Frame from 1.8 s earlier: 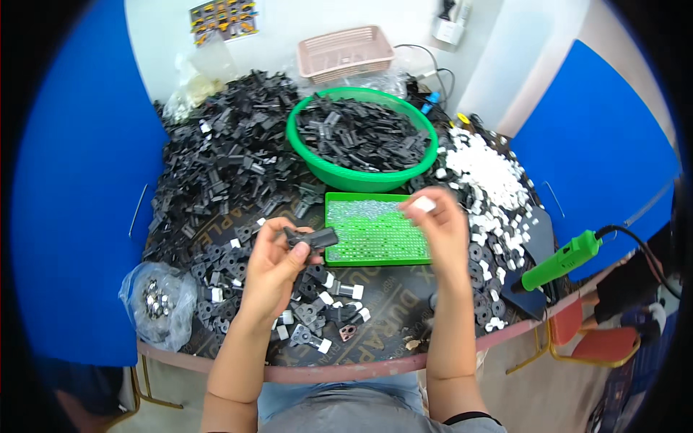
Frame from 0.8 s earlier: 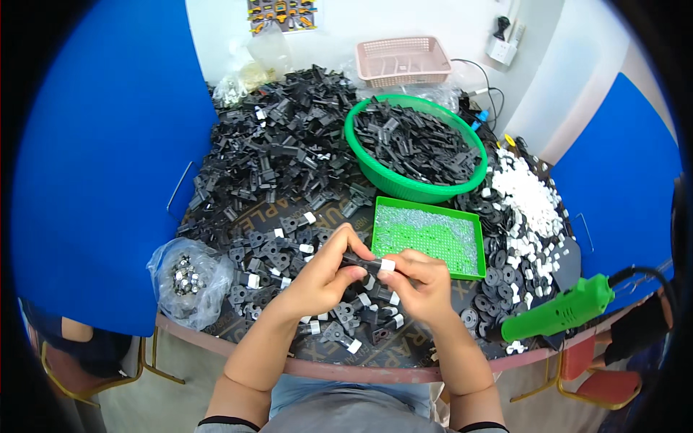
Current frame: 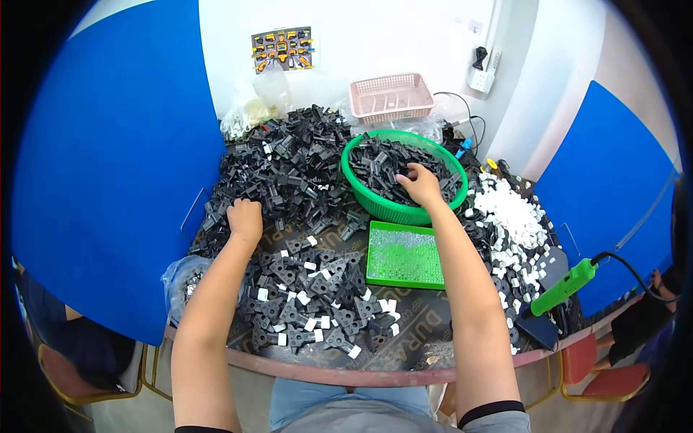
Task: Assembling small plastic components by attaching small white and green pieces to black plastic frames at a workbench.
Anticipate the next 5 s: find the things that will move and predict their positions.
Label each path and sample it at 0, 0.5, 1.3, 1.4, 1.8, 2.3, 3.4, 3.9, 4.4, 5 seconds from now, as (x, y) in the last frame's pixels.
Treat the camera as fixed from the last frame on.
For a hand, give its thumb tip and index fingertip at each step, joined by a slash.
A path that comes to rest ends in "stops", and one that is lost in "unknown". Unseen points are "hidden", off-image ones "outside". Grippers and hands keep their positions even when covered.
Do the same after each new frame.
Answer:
black plastic frame: hidden (266, 180) (365, 257) (363, 255) (364, 255) (368, 258) (302, 229) (362, 261) (320, 234) (370, 262)
black plastic cover plate with holes: hidden (425, 170) (383, 251) (386, 254) (371, 261) (370, 261) (302, 231) (362, 263) (321, 237) (371, 265)
small white plastic roller: hidden hidden hidden hidden hidden hidden hidden hidden (427, 264) (393, 260)
left hand: (255, 216)/(256, 214) (261, 183)/(261, 176) (370, 270)/(363, 239) (369, 269)/(365, 238) (367, 270)/(360, 237) (363, 263)/(357, 242) (293, 227)/(297, 222) (361, 258)/(363, 251) (310, 230)/(314, 225) (366, 261)/(364, 252)
right hand: (398, 179)/(408, 170) (419, 173)/(422, 172) (386, 262)/(386, 237) (393, 262)/(393, 246) (389, 261)/(385, 260) (373, 270)/(380, 267) (497, 270)/(502, 270) (480, 241)/(481, 243) (440, 248)/(447, 249) (395, 262)/(399, 254)

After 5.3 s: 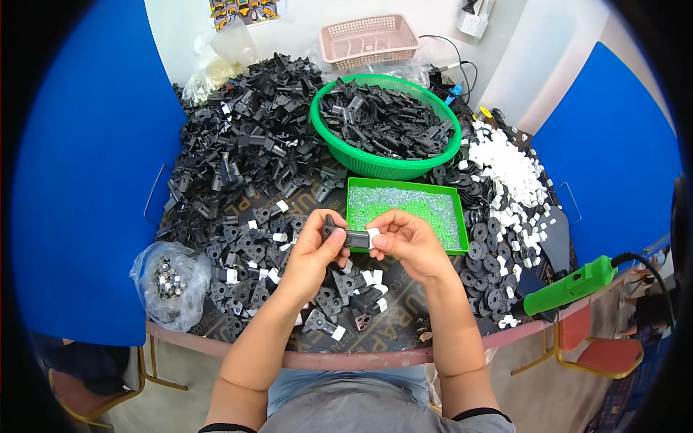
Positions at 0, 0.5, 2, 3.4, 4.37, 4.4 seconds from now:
black plastic frame: (348, 236) (336, 244) hidden hidden hidden hidden
small white plastic roller: (374, 236) (356, 247) hidden hidden hidden hidden
black plastic frame: hidden hidden (325, 220) (337, 233) (347, 237) (346, 238)
black plastic cover plate with holes: hidden hidden (342, 229) (337, 236) (349, 241) (348, 241)
left hand: (341, 229)/(340, 223) (340, 236)/(335, 214) (335, 238)/(332, 198) (332, 239)/(329, 218) (345, 241)/(345, 227) (345, 243)/(346, 229)
right hand: (373, 240)/(373, 230) (354, 253)/(361, 243) (355, 236)/(353, 224) (413, 216)/(416, 210) (375, 245)/(376, 233) (375, 245)/(376, 233)

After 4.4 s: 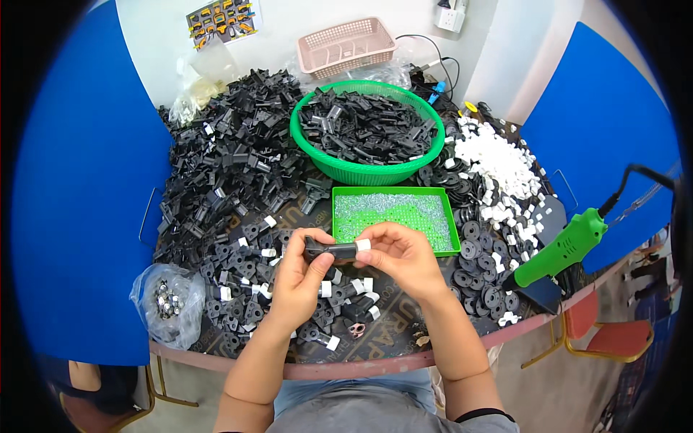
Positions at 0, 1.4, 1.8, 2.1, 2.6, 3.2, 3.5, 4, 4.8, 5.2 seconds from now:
black plastic frame: hidden hidden hidden hidden (223, 218) (319, 237) (316, 242) (326, 243) (332, 255) (319, 242)
black plastic cover plate with holes: hidden hidden hidden (378, 150) (355, 216) (337, 232) (333, 250) (338, 249) (333, 258) (319, 246)
left hand: (330, 254)/(329, 240) (220, 212)/(211, 193) (251, 202)/(249, 180) (247, 220)/(237, 193) (234, 218)/(235, 209) (306, 250)/(317, 242) (304, 245)/(301, 207) (329, 275)/(324, 219) (322, 260)/(317, 242) (304, 241)/(308, 225)
right hand: (360, 254)/(359, 242) (383, 157)/(390, 151) (385, 137)/(385, 133) (382, 150)/(381, 147) (369, 228)/(363, 223) (353, 243)/(346, 243) (355, 253)/(354, 251) (357, 253)/(352, 240) (346, 264)/(355, 256) (500, 223)/(505, 221)

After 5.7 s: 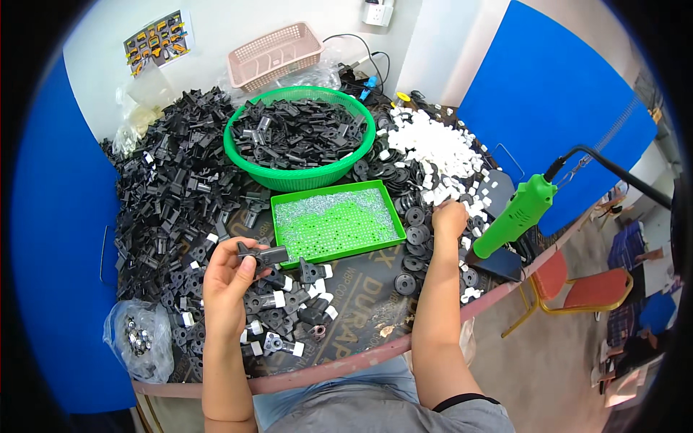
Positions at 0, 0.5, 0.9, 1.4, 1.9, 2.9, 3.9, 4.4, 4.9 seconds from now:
black plastic frame: (263, 255) (264, 255) (265, 255) (270, 255) (275, 255) (281, 267) hidden hidden hidden
black plastic cover plate with holes: (264, 259) (265, 258) (266, 258) (271, 258) (276, 258) (283, 270) hidden hidden hidden
small white plastic roller: hidden hidden hidden (435, 197) (305, 250) (302, 263) hidden hidden hidden
pile of black frames with white rollers: (253, 305) (253, 305) (253, 305) (253, 305) (253, 305) (253, 305) (238, 315) (233, 313) (233, 308)
right hand: (441, 208)/(445, 207) (440, 215)/(444, 213) (412, 193)/(406, 186) (433, 200)/(443, 204) (310, 248)/(300, 238) (297, 267)/(299, 258) unknown

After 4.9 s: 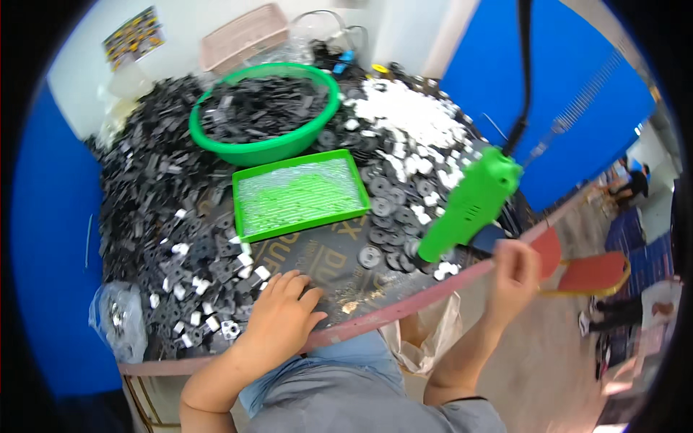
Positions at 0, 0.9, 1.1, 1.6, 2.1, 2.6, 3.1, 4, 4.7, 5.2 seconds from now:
small white plastic roller: hidden (400, 288) (340, 279) (341, 253) (341, 253) (341, 253) (341, 253) (341, 253) (341, 253) (358, 252)
black plastic frame: hidden hidden (140, 196) (256, 251) (236, 244) (250, 234) (234, 242) (232, 242) (241, 250) (231, 248)
black plastic cover plate with holes: hidden hidden hidden hidden (294, 112) (255, 226) (265, 222) (240, 242) (244, 252) (232, 252)
left hand: (321, 313)/(321, 292) (153, 224)/(146, 212) (146, 207)/(131, 191) (264, 255)/(270, 235) (232, 240)/(235, 212) (243, 241)/(241, 218) (241, 248)/(232, 223) (241, 260)/(214, 203) (232, 252)/(233, 239) (226, 252)/(223, 233)
right hand: (504, 248)/(510, 245) (402, 287)/(410, 285) (350, 282)/(353, 270) (299, 150)/(302, 142) (291, 112)/(296, 110) (256, 231)/(261, 222) (287, 212)/(280, 218) (261, 241)/(264, 242) (255, 256)/(257, 247) (358, 259)/(366, 247)

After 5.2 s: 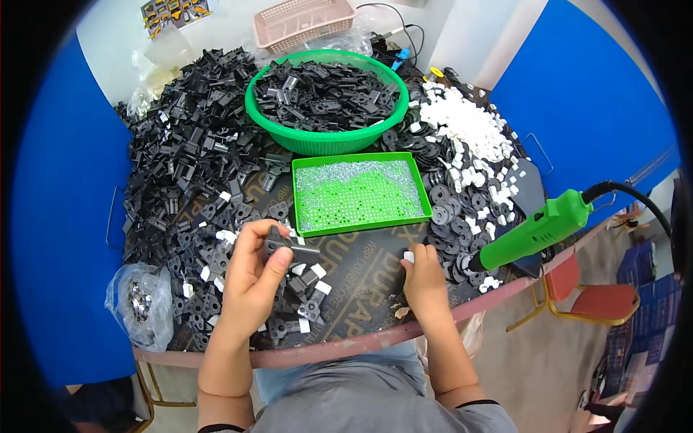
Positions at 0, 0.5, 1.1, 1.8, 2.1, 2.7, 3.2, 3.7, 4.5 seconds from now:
pile of black frames with white rollers: (249, 279) (249, 279) (249, 279) (242, 274) (222, 283) (227, 285) (230, 277) stops
small white plastic roller: (409, 257) (387, 310) (352, 324) hidden hidden hidden hidden hidden hidden
black plastic frame: (292, 249) (356, 307) (333, 322) hidden hidden hidden hidden hidden hidden
black plastic cover plate with holes: (293, 253) (358, 310) (335, 324) hidden hidden hidden hidden hidden hidden
pile of black plastic discs: (455, 244) (455, 244) (455, 244) (455, 244) (455, 244) (455, 244) (461, 246) (450, 243) (433, 233)
left hand: (287, 253)/(283, 231) (353, 312)/(349, 296) (336, 328)/(330, 316) (333, 281)/(309, 248) (290, 275)/(277, 251) (307, 260)/(289, 240) (425, 263)/(455, 198) (446, 290)/(451, 228) (448, 278)/(451, 239)
right hand: (405, 262)/(414, 251) (380, 316)/(383, 300) (351, 329)/(355, 318) (358, 255)/(352, 229) (353, 245)/(347, 223) (372, 334)/(359, 310) (466, 282)/(494, 263) (461, 271)/(466, 244) (458, 213)/(454, 196)

